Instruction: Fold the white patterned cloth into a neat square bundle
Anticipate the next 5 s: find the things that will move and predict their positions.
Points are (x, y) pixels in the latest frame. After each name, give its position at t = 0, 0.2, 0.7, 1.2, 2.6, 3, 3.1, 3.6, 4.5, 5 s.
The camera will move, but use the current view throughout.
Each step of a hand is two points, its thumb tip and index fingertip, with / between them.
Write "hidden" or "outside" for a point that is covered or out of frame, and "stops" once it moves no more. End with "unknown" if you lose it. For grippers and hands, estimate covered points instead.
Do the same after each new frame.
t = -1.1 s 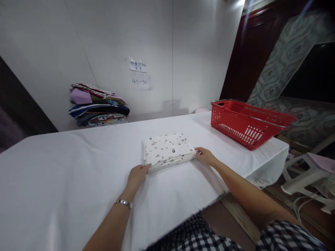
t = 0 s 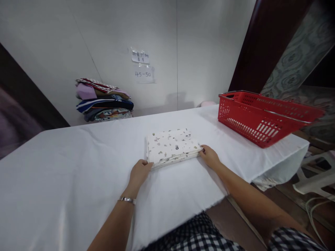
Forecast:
white patterned folded cloth: (173, 146) (172, 145) (173, 146) (173, 147) (153, 151) stops
left hand: (151, 163)/(148, 164) (151, 162)/(145, 160) (152, 163)/(148, 167) (151, 161)/(153, 162) (125, 171)/(123, 169) (125, 175)/(122, 171) (124, 175)/(121, 170) (129, 149)/(125, 153) (125, 147)/(124, 151) (125, 144)/(124, 147)
right hand: (200, 151)/(199, 148) (200, 151)/(199, 149) (194, 147)/(196, 151) (197, 142)/(197, 135) (177, 151)/(176, 150) (154, 164)/(150, 154) (155, 167)/(150, 157) unknown

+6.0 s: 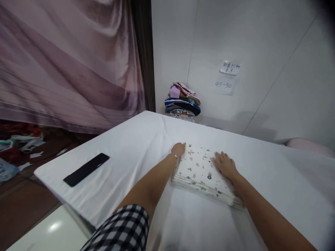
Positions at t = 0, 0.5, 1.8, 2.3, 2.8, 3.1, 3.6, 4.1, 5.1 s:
right hand: (214, 160)/(216, 153) (204, 176)/(204, 166) (188, 180)/(183, 174) (180, 175)/(178, 176) (181, 175)/(179, 178) (182, 176)/(180, 179) (178, 179)/(178, 178) (181, 176)/(178, 175) (178, 181)/(176, 176)

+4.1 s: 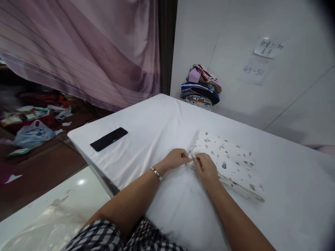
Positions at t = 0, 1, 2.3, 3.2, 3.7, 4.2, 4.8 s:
right hand: (197, 159)/(194, 158) (192, 163)/(191, 158) (194, 162)/(192, 159) (195, 162)/(192, 160) (194, 163)/(190, 159) (218, 172)/(212, 166) (257, 197)/(260, 188)

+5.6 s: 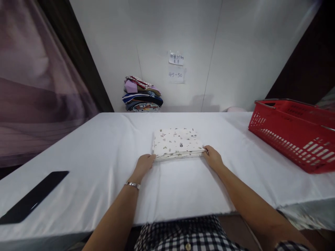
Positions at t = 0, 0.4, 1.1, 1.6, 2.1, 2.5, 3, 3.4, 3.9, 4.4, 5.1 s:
left hand: (155, 155)/(153, 162) (163, 151)/(162, 150) (177, 152)/(177, 152) (177, 149)/(177, 153) (179, 152)/(178, 153) (176, 151)/(178, 149) (176, 152)/(179, 150) (179, 154)/(179, 153) (179, 155)/(179, 153) (179, 154)/(179, 153) (175, 156)/(177, 154)
right hand: (205, 152)/(203, 149) (201, 151)/(197, 147) (194, 149)/(191, 150) (196, 148)/(192, 149) (195, 152)/(191, 151) (195, 153)/(192, 150) (196, 150)/(191, 149) (197, 151)/(191, 150) stops

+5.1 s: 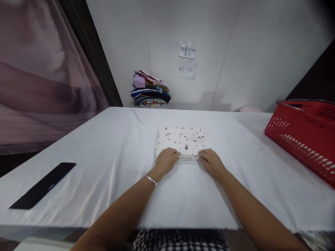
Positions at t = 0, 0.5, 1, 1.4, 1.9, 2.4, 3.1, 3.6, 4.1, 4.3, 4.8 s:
white patterned folded cloth: (183, 142) (182, 142) (183, 143) (183, 143) (183, 144) (183, 145) (183, 145) (192, 150) (193, 147) stops
left hand: (178, 158)/(181, 156) (185, 156)/(185, 156) (181, 156)/(179, 159) (159, 150)/(157, 155) (160, 151)/(157, 154) (160, 147)/(157, 151) (159, 148)/(155, 147) (181, 165)/(176, 163) (159, 143)/(162, 138) (161, 142)/(166, 138) (162, 143)/(168, 140)
right hand: (201, 157)/(197, 155) (197, 155)/(193, 153) (197, 157)/(193, 157) (197, 158)/(193, 157) (208, 150)/(208, 146) stops

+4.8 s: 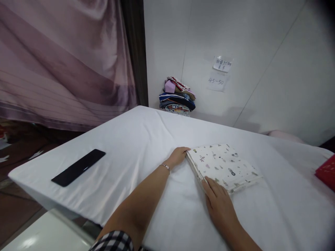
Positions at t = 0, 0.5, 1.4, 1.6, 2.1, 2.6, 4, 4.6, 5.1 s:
left hand: (186, 153)/(192, 152) (192, 167)/(197, 166) (194, 165)/(198, 165) (192, 165)/(196, 166) (192, 169)/(198, 165) (194, 165)/(199, 165) (198, 165)/(199, 165) (197, 167)/(199, 162) (194, 164)/(197, 158)
right hand: (213, 196)/(203, 181) (234, 206)/(228, 188) (210, 175)/(206, 174) (210, 175)/(207, 175) (207, 178)/(205, 174) (210, 175)/(207, 174) (207, 176)/(205, 173) (207, 175)/(203, 175) (204, 175)/(199, 175)

